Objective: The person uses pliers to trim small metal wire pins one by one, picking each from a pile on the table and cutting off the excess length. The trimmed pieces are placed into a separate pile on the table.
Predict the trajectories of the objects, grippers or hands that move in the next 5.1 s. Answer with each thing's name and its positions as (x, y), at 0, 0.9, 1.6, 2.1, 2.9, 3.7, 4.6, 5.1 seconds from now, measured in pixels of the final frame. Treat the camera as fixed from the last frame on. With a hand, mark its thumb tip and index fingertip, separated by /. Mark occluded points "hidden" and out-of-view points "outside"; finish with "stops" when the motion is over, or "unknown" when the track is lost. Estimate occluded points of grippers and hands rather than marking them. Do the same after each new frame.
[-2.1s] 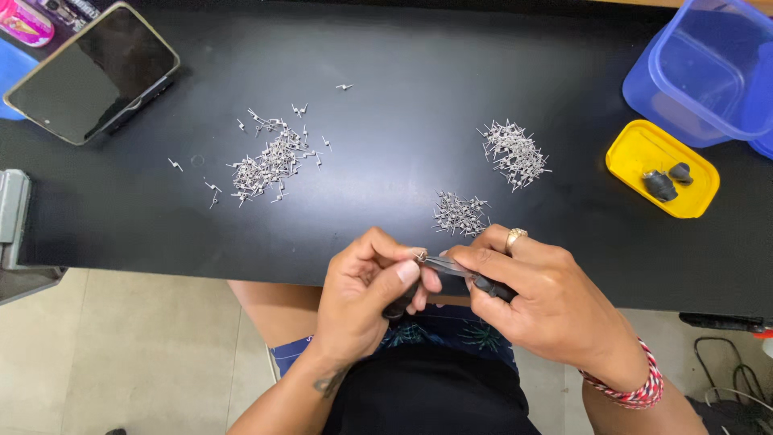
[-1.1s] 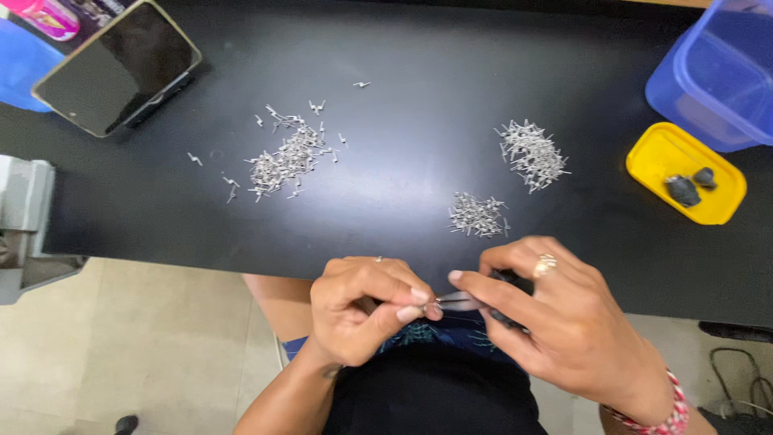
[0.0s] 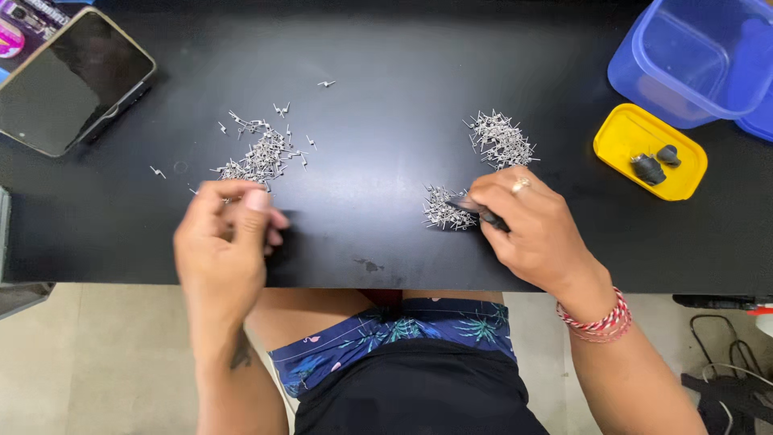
black-handled pliers: (488, 215) (494, 249) (469, 252) (468, 259) (471, 276) (464, 276) (521, 226) (508, 223)
black-handled brass pin vise: (239, 225) (405, 275) (380, 275) (375, 257) (377, 278) (371, 294) (225, 228) (381, 262)
small silver wire pin: hidden (451, 254) (401, 232) (406, 232) (409, 254) (398, 259) hidden hidden
left hand: (260, 193)/(260, 194) (441, 264)/(446, 255) (395, 241)/(395, 237) (403, 246)/(406, 228) (404, 269)/(395, 271) (390, 268)/(391, 263) (244, 185)/(240, 201) (412, 250)/(420, 230)
right hand: (490, 209)/(472, 205) (452, 256)/(459, 247) (464, 251)/(440, 229) (459, 263)/(445, 239) (464, 274)/(439, 258) (454, 265)/(430, 248) (508, 225)/(500, 214) (493, 216)/(488, 216)

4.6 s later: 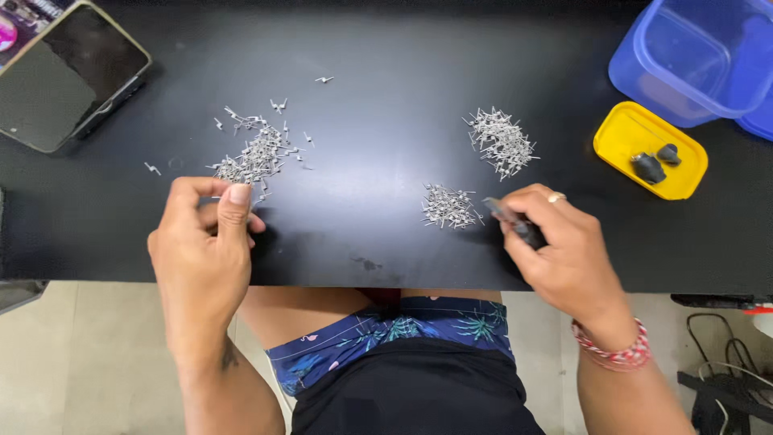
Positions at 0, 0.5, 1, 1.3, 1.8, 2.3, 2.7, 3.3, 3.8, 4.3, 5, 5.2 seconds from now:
black-handled pliers: (522, 226) (509, 223) (538, 227) (511, 249) (485, 260) (471, 256) (474, 256) (468, 274) (472, 276) (482, 273) (488, 279) (513, 225)
black-handled brass pin vise: (222, 226) (380, 261) (408, 261) (416, 269) (387, 272) (387, 277) (380, 255) (376, 276) (387, 305) (377, 292) (333, 288) (259, 242)
small silver wire pin: hidden hidden (482, 232) (458, 253) (410, 226) (415, 232) (411, 229) (407, 249) (410, 257) (408, 252) (384, 279) hidden
left hand: (241, 182)/(238, 199) (411, 250)/(421, 229) (435, 250)/(445, 239) (445, 262)/(449, 243) (401, 234)/(408, 231) (402, 239)/(409, 238) (409, 243)/(413, 222) (396, 241)/(399, 258) (409, 270)/(390, 271) (404, 262)/(398, 229) (376, 279)/(376, 279) (303, 217)/(290, 209)
right hand: (509, 225)/(501, 214) (494, 216)/(489, 216) (484, 230)/(506, 219) (459, 256)/(472, 242) (466, 257)/(451, 235) (462, 253)/(434, 232) (464, 260)/(446, 232) (462, 272)/(430, 256) (460, 271)/(435, 252) (469, 265)/(443, 245) (473, 276)/(454, 263) (506, 235)/(496, 220)

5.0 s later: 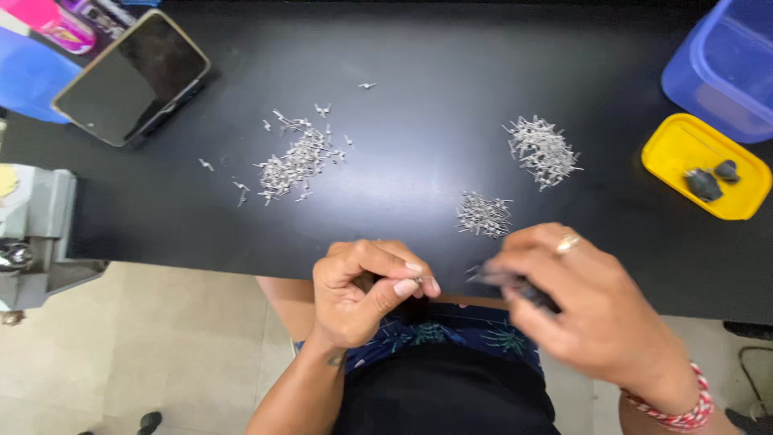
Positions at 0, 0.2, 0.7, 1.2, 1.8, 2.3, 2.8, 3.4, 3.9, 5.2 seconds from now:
black-handled pliers: (524, 288) (552, 235) (595, 249) (547, 225) (543, 254) (519, 273) (499, 271) (498, 275) (495, 289) (493, 302)
black-handled brass pin vise: (370, 285) (301, 237) (341, 251) (425, 259) (441, 272) (415, 283) (412, 288) (403, 264) (391, 275) (386, 292)
small silver wire pin: hidden hidden hidden hidden (490, 255) (440, 240) (438, 242) (433, 246) (434, 255) (429, 283)
left hand: (412, 279)/(412, 279) (342, 216)/(331, 207) (353, 227)/(357, 216) (445, 256)/(458, 247) (478, 263)/(477, 265) (430, 249)/(439, 245) (427, 248)/(437, 245) (432, 259)/(429, 237) (429, 266)/(426, 254) (422, 285)/(425, 285)
right hand: (508, 284)/(490, 270) (544, 245)/(534, 229) (585, 240)/(575, 236) (545, 215)/(532, 210) (499, 256)/(517, 255) (499, 285)/(486, 249) (483, 268)/(458, 246) (482, 279)/(467, 251) (482, 289)/(459, 263) (486, 287)/(454, 269)

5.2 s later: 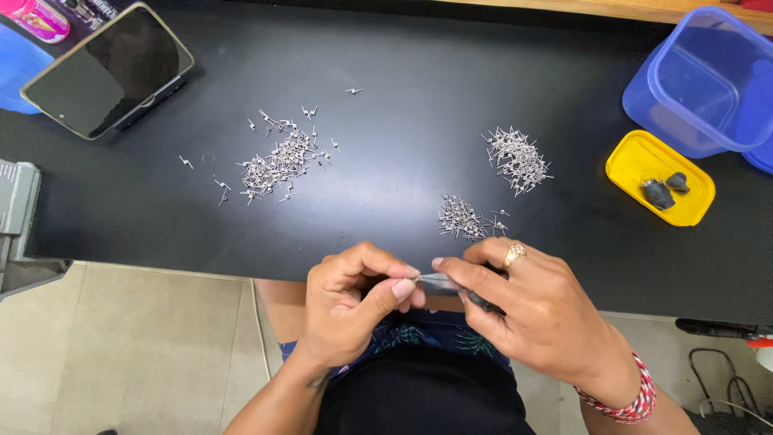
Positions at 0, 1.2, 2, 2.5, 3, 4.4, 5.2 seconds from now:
black-handled pliers: (476, 296) (532, 224) (503, 248) (462, 261) (464, 265) (484, 283) (514, 277)
black-handled brass pin vise: (373, 288) (380, 257) (404, 269) (380, 283) (369, 259) (372, 291) (310, 293)
small silver wire pin: hidden (493, 223) (442, 251) (408, 233) (408, 232) (409, 258) (359, 290)
left hand: (409, 280)/(411, 280) (403, 250)/(413, 236) (430, 262)/(429, 244) (395, 242)/(403, 236) (400, 248)/(404, 231) (406, 267)/(398, 230) (348, 283)/(351, 281)
right hand: (469, 282)/(440, 264) (497, 223)/(510, 219) (467, 258)/(473, 241) (450, 260)/(431, 237) (454, 268)/(436, 245) (471, 280)/(449, 253) (492, 276)/(481, 252)

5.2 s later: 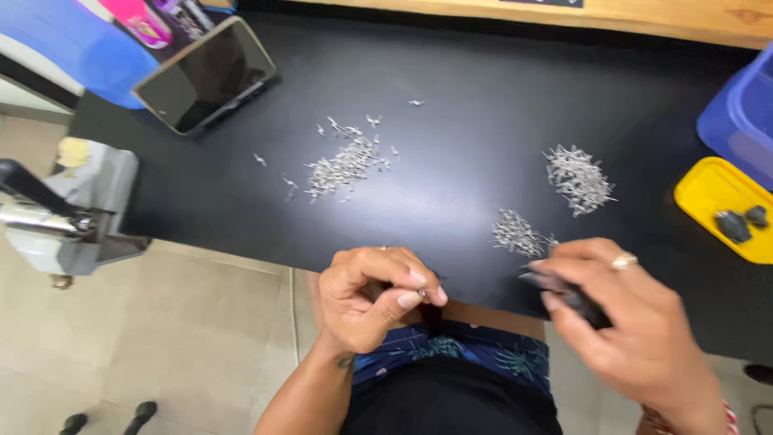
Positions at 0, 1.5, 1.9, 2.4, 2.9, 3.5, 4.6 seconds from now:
black-handled pliers: (575, 298) (578, 263) (597, 258) (590, 275) (589, 279) (560, 294) (527, 293)
black-handled brass pin vise: (377, 291) (472, 289) (474, 288) (490, 296) (487, 294) (452, 284) (434, 272)
small silver wire pin: hidden (556, 251) (556, 251) (535, 286) (530, 285) (476, 243) (474, 258)
left hand: (413, 286)/(416, 284) (497, 284)/(514, 274) (495, 285)/(513, 272) (521, 297)/(521, 278) (516, 295)/(514, 269) (467, 251)/(474, 247) (465, 259)/(462, 255)
right hand: (550, 295)/(541, 270) (565, 258)/(564, 248) (587, 251)/(584, 245) (541, 283)/(563, 268) (538, 287)/(559, 275) (537, 292)/(526, 269) (516, 295)/(501, 267)

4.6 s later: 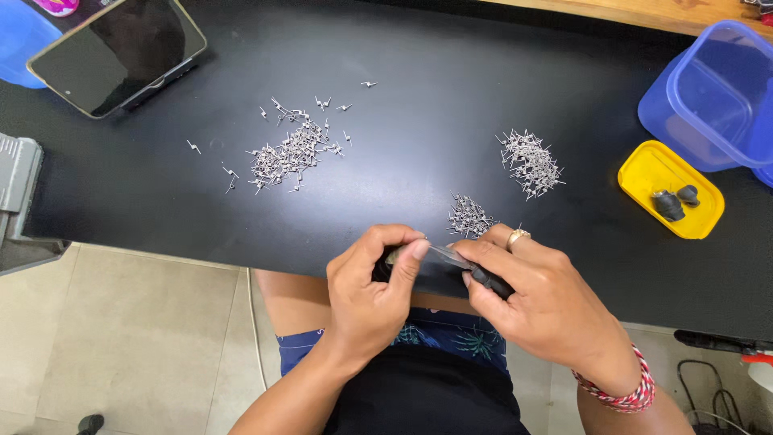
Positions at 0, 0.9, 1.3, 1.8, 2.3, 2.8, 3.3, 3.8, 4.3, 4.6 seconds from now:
black-handled pliers: (482, 275) (494, 288) (498, 288) (490, 293) (507, 311) (557, 253) (547, 252) (520, 259) (498, 271) (510, 275)
black-handled brass pin vise: (389, 260) (408, 296) (394, 291) (388, 287) (354, 316) (272, 208) (425, 280) (429, 283) (421, 281) (386, 248)
small silver wire pin: (429, 244) (434, 260) (429, 258) (434, 268) (408, 316) hidden hidden hidden hidden hidden
small silver wire pin: hidden (524, 232) (524, 232) (524, 232) (524, 232) (524, 232) (483, 261) (463, 251) (447, 242) (394, 216)
left hand: (420, 245)/(417, 242) (424, 265)/(427, 263) (423, 268)/(422, 258) (423, 272)/(423, 268) (401, 310)/(405, 304) (297, 173)/(278, 181) (466, 272)/(469, 266) (451, 256)/(457, 253) (440, 249)/(443, 246) (415, 238)/(420, 225)
right hand: (472, 279)/(457, 251) (482, 286)/(462, 266) (486, 281)/(464, 255) (478, 280)/(457, 255) (490, 300)/(470, 275) (546, 249)/(543, 239) (506, 256)/(525, 246) (490, 261)/(491, 247) (491, 270)/(468, 248) (499, 272)/(479, 248)

